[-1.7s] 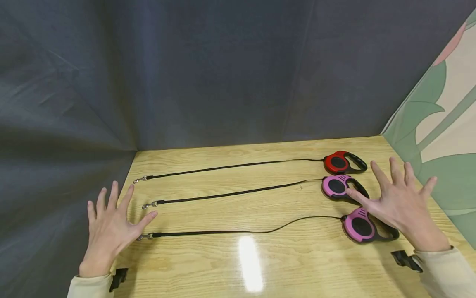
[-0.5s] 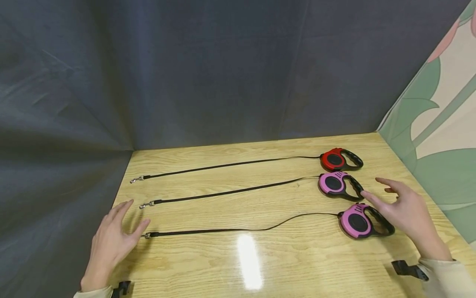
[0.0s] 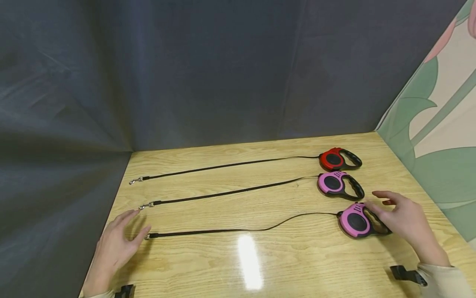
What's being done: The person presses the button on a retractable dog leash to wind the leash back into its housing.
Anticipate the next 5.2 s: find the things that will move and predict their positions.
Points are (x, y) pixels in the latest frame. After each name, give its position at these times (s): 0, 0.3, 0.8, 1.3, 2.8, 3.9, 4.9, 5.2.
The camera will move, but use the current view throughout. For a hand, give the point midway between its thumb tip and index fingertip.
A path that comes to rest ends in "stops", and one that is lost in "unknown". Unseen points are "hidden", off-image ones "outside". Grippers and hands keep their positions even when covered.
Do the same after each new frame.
pink retractable dog leash: (358, 222) (358, 222) (358, 221) (355, 221) (354, 216) (361, 195) (356, 195) (358, 194)
left hand: (150, 218) (150, 229) (152, 236) (152, 240) (146, 236) (130, 215) stops
right hand: (374, 199) (373, 203) (371, 207) (372, 209) (376, 203) (384, 186) (380, 184) (382, 181)

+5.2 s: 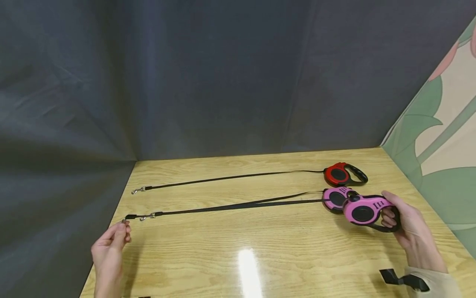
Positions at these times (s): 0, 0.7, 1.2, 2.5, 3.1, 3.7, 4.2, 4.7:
pink retractable dog leash: (365, 212) (358, 203) (357, 204) (351, 207) (349, 209) (347, 210) (345, 210) (343, 211)
left hand: (133, 223) (135, 222) (136, 222) (142, 222) (144, 223) (146, 224) (147, 225) (150, 225)
right hand: (390, 199) (386, 201) (385, 201) (376, 201) (374, 201) (372, 201) (369, 201) (366, 201)

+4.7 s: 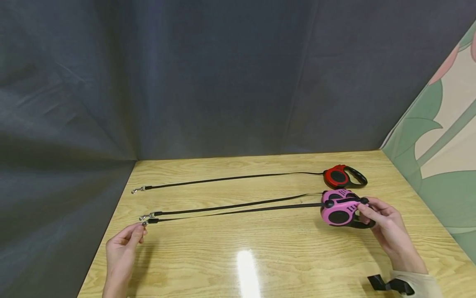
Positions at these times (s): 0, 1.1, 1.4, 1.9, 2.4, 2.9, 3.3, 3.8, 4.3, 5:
pink retractable dog leash: (342, 214) (338, 215) (336, 216) (334, 216) (332, 217) (329, 218) (326, 219) (324, 219) (321, 220) (319, 221)
left hand: (149, 225) (152, 225) (154, 226) (156, 226) (160, 227) (163, 227) (166, 227) (171, 227) (171, 228) (176, 228)
right hand: (365, 204) (362, 206) (359, 207) (356, 207) (354, 208) (351, 209) (348, 209) (344, 210) (342, 210) (340, 210)

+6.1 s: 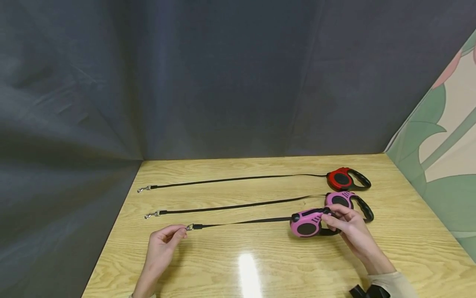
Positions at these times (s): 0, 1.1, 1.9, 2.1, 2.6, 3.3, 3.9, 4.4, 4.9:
right hand: (329, 214) (328, 215) (327, 215) (327, 214) (325, 216) (323, 216) stops

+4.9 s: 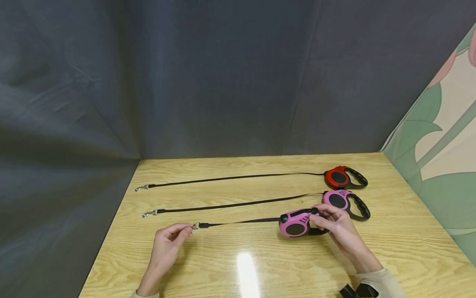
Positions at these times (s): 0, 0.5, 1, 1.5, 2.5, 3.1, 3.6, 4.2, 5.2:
pink retractable dog leash: (297, 224) (292, 226) (292, 226) (291, 227) (290, 227) (290, 227) (289, 227) (287, 227) (285, 227)
left hand: (198, 227) (202, 229) (203, 229) (204, 229) (205, 230) (206, 231) (206, 230) (207, 230) (211, 228)
right hand: (317, 214) (310, 215) (311, 215) (309, 215) (308, 216) (308, 216) (308, 216) (305, 216) (302, 216)

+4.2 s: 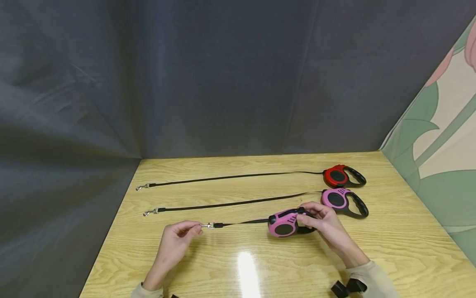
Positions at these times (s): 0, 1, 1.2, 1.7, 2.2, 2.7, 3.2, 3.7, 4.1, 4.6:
pink retractable dog leash: (286, 224) (284, 225) (283, 223) (280, 223) (275, 223) (271, 223) (268, 223) (265, 224) (265, 222) (260, 219)
left hand: (207, 228) (211, 226) (213, 226) (216, 225) (220, 224) (222, 223) (226, 223) (230, 223) (234, 226) (245, 218)
right hand: (304, 214) (301, 214) (300, 214) (297, 214) (291, 214) (287, 213) (283, 214) (281, 213) (282, 210) (278, 206)

